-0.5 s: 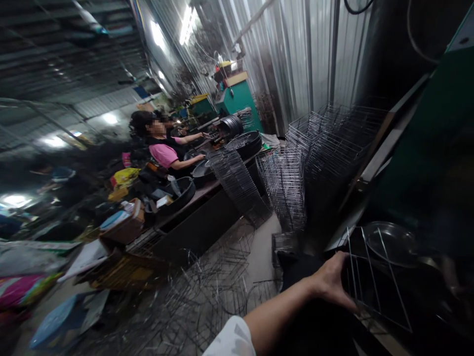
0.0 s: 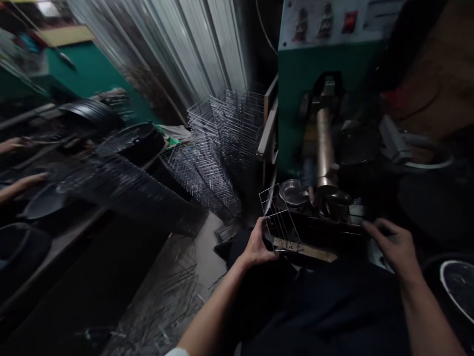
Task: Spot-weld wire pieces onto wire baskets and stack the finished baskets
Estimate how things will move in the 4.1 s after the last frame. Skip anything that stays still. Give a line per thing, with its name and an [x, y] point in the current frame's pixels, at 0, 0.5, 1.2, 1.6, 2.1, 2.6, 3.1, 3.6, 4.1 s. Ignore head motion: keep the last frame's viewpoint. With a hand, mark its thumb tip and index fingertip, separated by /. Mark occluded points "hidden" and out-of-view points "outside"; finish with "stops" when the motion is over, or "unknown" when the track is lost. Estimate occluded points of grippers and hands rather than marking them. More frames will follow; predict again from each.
rectangular wire basket: [280, 223] [287, 229] [292, 225] [298, 220] [298, 216] [300, 215] [300, 214] [300, 213] [298, 210]
U-shaped wire piece: [330, 223] [336, 229] [334, 225] [328, 217] [325, 211] [326, 208] stops
left hand: [280, 251]/[271, 219] [285, 268]/[275, 225] [287, 262]/[282, 221] [290, 250]/[286, 214] [291, 245]/[287, 209] [294, 242]/[290, 207] [295, 239]/[292, 204] [297, 238]/[291, 203] [294, 233]/[291, 202]
right hand: [361, 222]/[372, 233] [375, 220]/[389, 236] [369, 215]/[382, 230] [352, 207]/[361, 218] [348, 202]/[356, 212] [350, 201]/[360, 210] [350, 200]/[359, 209] stops

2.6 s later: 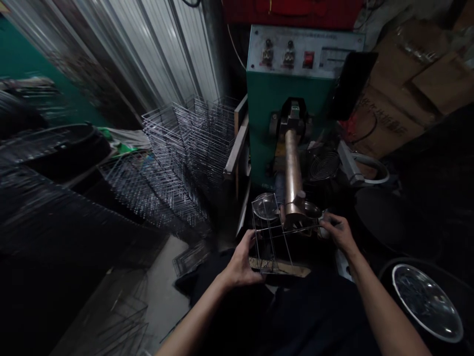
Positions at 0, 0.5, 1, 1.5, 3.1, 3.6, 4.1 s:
rectangular wire basket: [272, 239] [272, 239] [272, 238] [270, 234] hidden [274, 242] [270, 258]
U-shaped wire piece: [298, 228] [299, 227] [299, 227] [298, 225] hidden [307, 233] [308, 241]
U-shaped wire piece: hidden hidden hidden hidden hidden outside [319, 244]
left hand: [266, 273]/[261, 232] [267, 269]/[263, 229] [269, 268]/[263, 227] [266, 262]/[263, 226] unknown
right hand: [319, 221]/[328, 229] [319, 220]/[328, 228] [319, 218]/[328, 226] [319, 216]/[328, 225] outside outside [356, 227]/[362, 240]

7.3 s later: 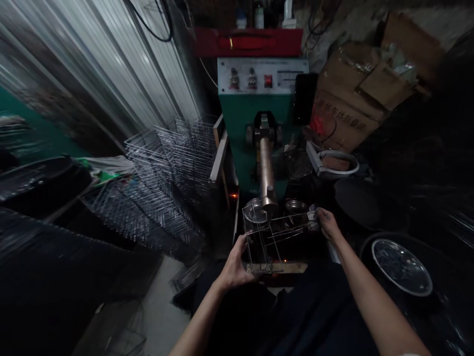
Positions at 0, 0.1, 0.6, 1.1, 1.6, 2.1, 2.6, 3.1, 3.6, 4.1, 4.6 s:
rectangular wire basket: [262, 243] [263, 244] [255, 281] [253, 298] [265, 271] [265, 252] [265, 245] [264, 242] [262, 239] [262, 235] [261, 231]
U-shaped wire piece: [292, 232] [293, 233] [292, 237] [291, 273] [289, 255] [282, 236] [280, 228] [286, 228] [283, 227] [279, 223] [280, 220]
left hand: [260, 274]/[253, 233] [259, 273]/[253, 234] [255, 306]/[244, 259] outside/[235, 274] [257, 315]/[250, 261] [259, 289]/[249, 243] [258, 280]/[247, 235] [261, 278]/[250, 232] [263, 273]/[251, 236] [260, 265]/[250, 229] [260, 258]/[251, 224]
right hand: [316, 210]/[316, 218] [317, 211]/[316, 218] [325, 239]/[323, 240] [321, 278]/[316, 270] [308, 243]/[310, 244] [297, 220]/[304, 224] [294, 214]/[301, 219] [299, 215]/[302, 214] [287, 217]/[294, 222] [282, 213]/[289, 217] [282, 209]/[289, 213]

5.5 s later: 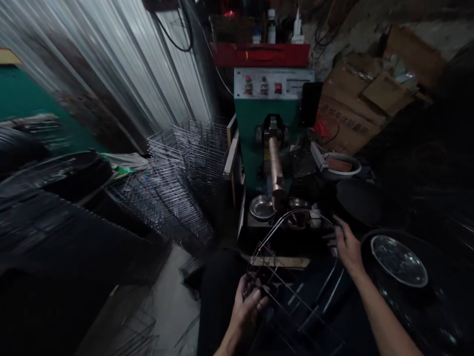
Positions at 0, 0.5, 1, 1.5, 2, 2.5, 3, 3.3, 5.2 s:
rectangular wire basket: [293, 309] [279, 329] [291, 334] [292, 346] [295, 343] [302, 328] [303, 327] [303, 328] hidden
U-shaped wire piece: [296, 214] [273, 216] [280, 210] [277, 221] [277, 216] [275, 213] [275, 213] [275, 213] hidden
left hand: [257, 290]/[256, 273] [236, 243]/[235, 232] [263, 213]/[263, 218] [260, 227]/[263, 230] [261, 222]/[263, 224] [258, 218]/[260, 222] stops
right hand: [334, 227]/[331, 217] [289, 219]/[281, 218] [302, 216]/[295, 212] [295, 225]/[289, 223] [295, 221]/[289, 220] [292, 217]/[287, 217] [290, 215]/[286, 218] [291, 215]/[286, 218] [383, 252]/[388, 255]

